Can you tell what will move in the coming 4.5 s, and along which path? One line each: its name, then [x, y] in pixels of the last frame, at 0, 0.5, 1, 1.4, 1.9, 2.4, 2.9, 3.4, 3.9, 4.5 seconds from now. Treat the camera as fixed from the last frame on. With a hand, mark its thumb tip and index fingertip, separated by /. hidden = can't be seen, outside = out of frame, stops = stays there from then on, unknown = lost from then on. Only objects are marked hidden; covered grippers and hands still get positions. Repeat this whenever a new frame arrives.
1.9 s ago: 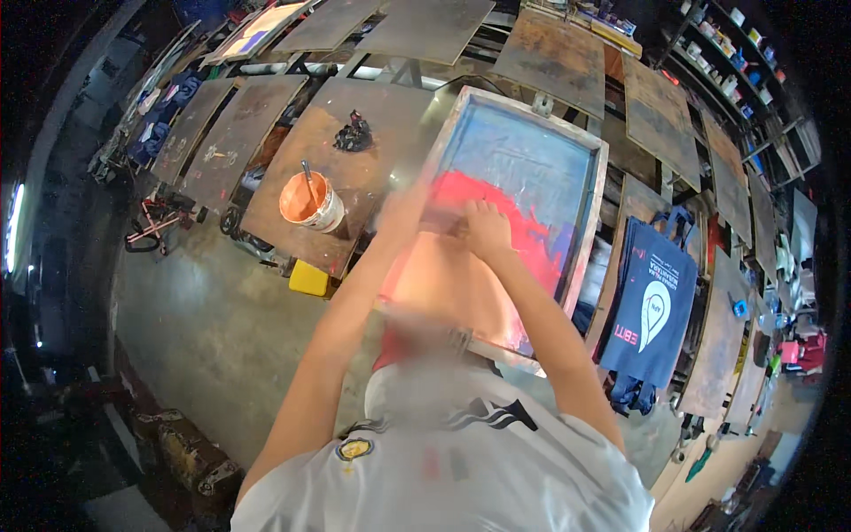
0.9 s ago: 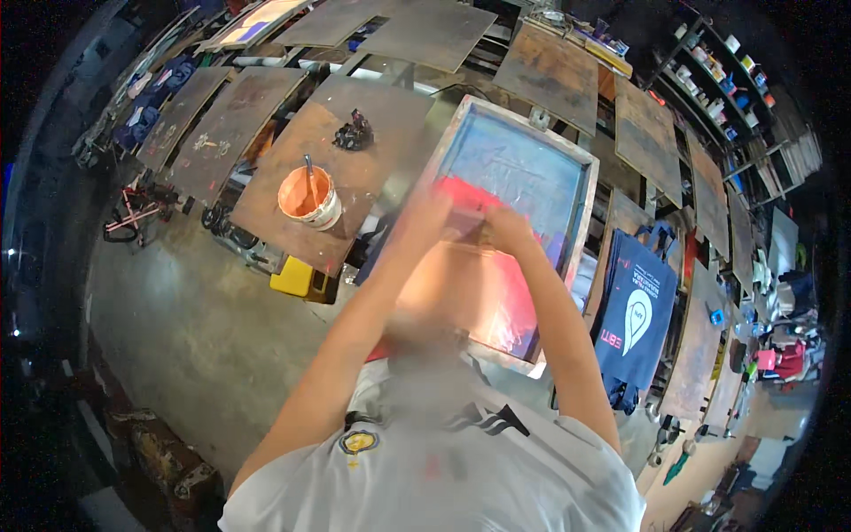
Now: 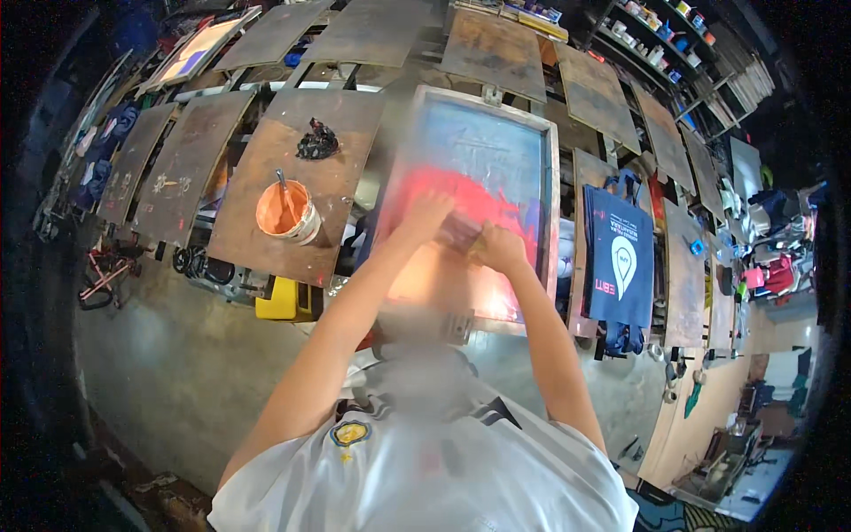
wooden squeegee: [459, 233] [459, 233] [437, 234] [423, 234] [416, 232] [412, 218] [391, 254] [457, 222] [425, 245] [431, 267]
left hand: [443, 238]/[448, 203] [441, 241]/[447, 211] [425, 242]/[426, 212] [417, 250]/[402, 227] [410, 242]/[390, 220] [411, 232]/[387, 219] [397, 271]/[371, 263] [452, 230]/[444, 203] [413, 256]/[405, 228] [412, 264]/[425, 243]
right hand: [471, 251]/[486, 232] [468, 254]/[485, 242] [454, 253]/[468, 236] [441, 239]/[450, 220] [433, 226]/[432, 216] [430, 211]/[424, 201] [410, 241]/[401, 234] [477, 242]/[481, 224] [443, 259]/[448, 240] [446, 289]/[460, 273]

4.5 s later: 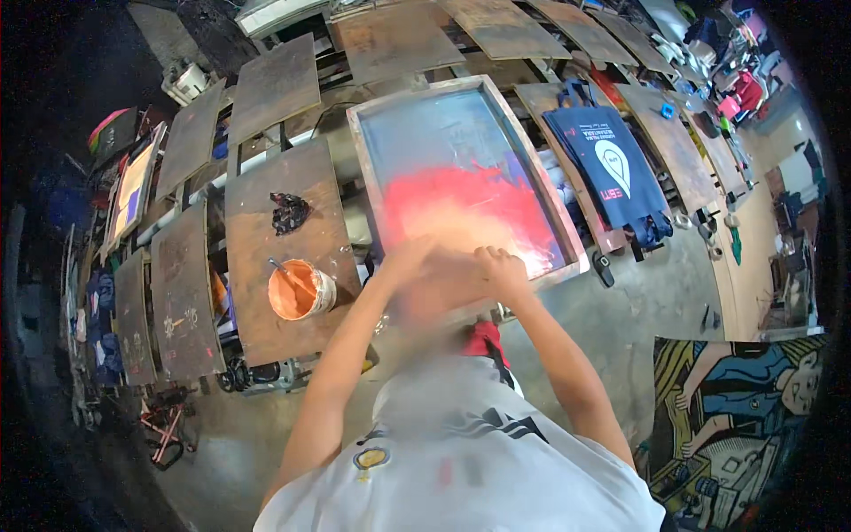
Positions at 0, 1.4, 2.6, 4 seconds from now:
wooden squeegee: [453, 266] [445, 218] [460, 198] [415, 256]
left hand: [434, 273]/[436, 248] [420, 231]/[420, 215] [438, 183]/[443, 173] [412, 274]/[390, 261]
right hand: [477, 278]/[481, 258] [475, 220]/[475, 212] [484, 214]/[484, 199] [431, 244]/[427, 223]

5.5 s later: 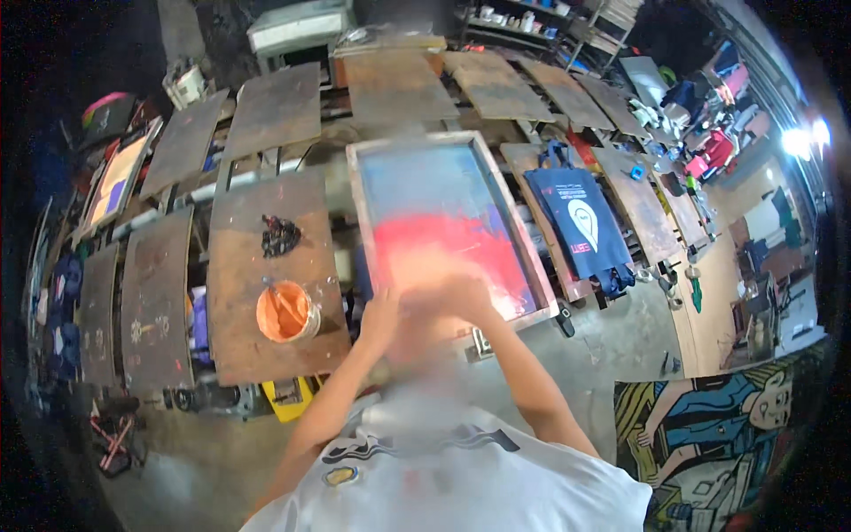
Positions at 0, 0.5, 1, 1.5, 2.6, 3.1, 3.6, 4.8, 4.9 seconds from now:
wooden squeegee: [423, 303] [420, 286] [430, 308] [438, 308] [432, 305] [410, 258] [372, 268] [400, 281] [400, 281]
left hand: [403, 315]/[393, 300] [403, 290]/[396, 272] [395, 316]/[396, 300] [403, 322]/[397, 307] [401, 322]/[386, 303] [397, 336]/[387, 328] [406, 346]/[401, 335] [383, 342]/[382, 338] [381, 343]/[381, 341]
right hand: [446, 303]/[448, 290] [441, 284]/[441, 270] [452, 303]/[449, 294] [453, 310]/[452, 302] [449, 307]/[455, 292] [416, 291]/[427, 276] [381, 309]/[396, 280] [532, 294]/[543, 269] [532, 293]/[542, 270]

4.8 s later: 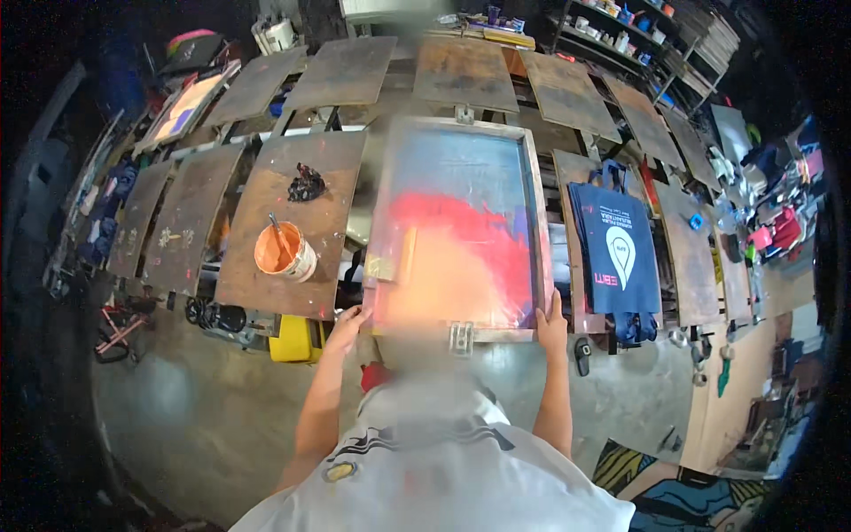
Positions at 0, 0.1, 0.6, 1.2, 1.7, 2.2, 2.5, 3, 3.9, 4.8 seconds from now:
screen printing frame with red and blue mesh: [459, 226] [460, 230] [463, 231] [463, 231] [462, 226] [464, 223] [464, 219] [429, 194] [184, 359] [140, 305]
left hand: [369, 311]/[372, 308] [366, 310]/[370, 309] [357, 306]/[364, 311] [364, 312]/[366, 313] [350, 293]/[357, 306] [356, 287]/[363, 301] [354, 284]/[360, 298] [312, 318]/[330, 331] [206, 458]/[219, 452] [156, 406]/[169, 405]
right hand: [537, 313]/[558, 290] [538, 312]/[556, 291] [537, 311]/[555, 290] [542, 314]/[560, 292] [539, 305]/[552, 303] [537, 303]/[550, 306] [541, 300]/[553, 302] [537, 287]/[545, 284] [295, 358]/[306, 342] [217, 304]/[224, 294]

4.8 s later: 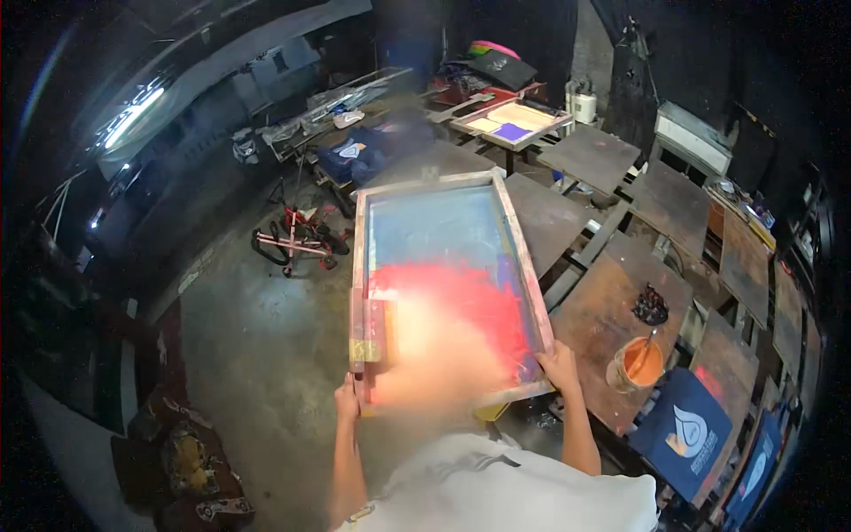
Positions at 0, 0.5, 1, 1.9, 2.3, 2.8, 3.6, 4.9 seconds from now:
screen printing frame with red and blue mesh: [445, 289] [435, 260] [404, 246] [405, 220] [435, 210] [456, 210] [470, 218] [463, 218]
left hand: [347, 375]/[361, 384] [341, 324]/[355, 338] [307, 280]/[313, 297] [311, 236]/[314, 251] [343, 216]/[345, 231] [368, 202]/[366, 217] [384, 206]/[382, 219] [385, 217]/[382, 214]
right hand: [539, 356]/[547, 350] [516, 318]/[525, 315] [440, 311]/[452, 315] [416, 278]/[428, 282] [444, 267]/[454, 273] [453, 266]/[462, 272] [459, 269]/[470, 278] [419, 291]/[432, 292]

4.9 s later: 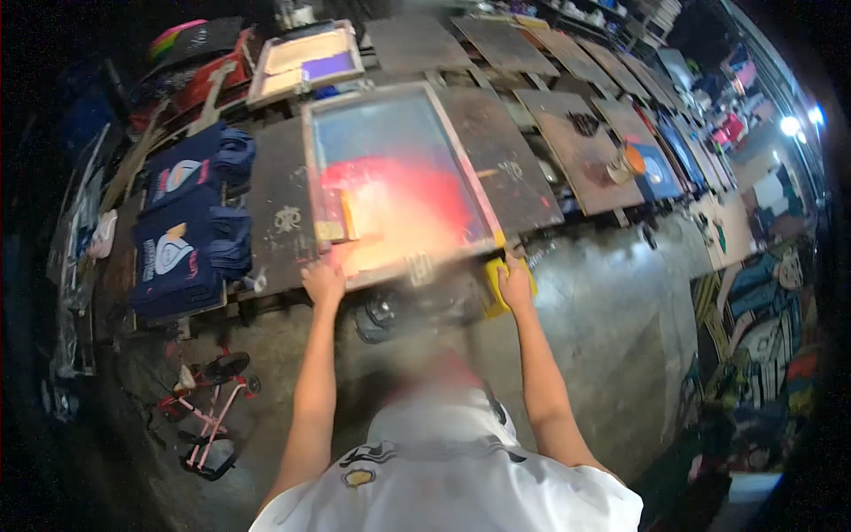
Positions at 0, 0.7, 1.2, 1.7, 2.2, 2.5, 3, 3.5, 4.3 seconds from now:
screen printing frame with red and blue mesh: [392, 182] [394, 182] [371, 173] stops
left hand: [336, 266]/[321, 269] [367, 245]/[361, 248] [628, 379]/[619, 372] [657, 363]/[654, 353] [669, 292]/[664, 286] [664, 259]/[660, 260] [678, 238]/[671, 245] [649, 217]/[647, 222] [624, 194]/[623, 197]
right hand: [499, 268]/[505, 255] [587, 346]/[588, 339] [650, 380]/[647, 373] [681, 347]/[667, 332] [704, 290]/[690, 276] [699, 267]/[688, 257] [712, 238]/[706, 235] [698, 215]/[693, 214] [676, 177]/[673, 177]

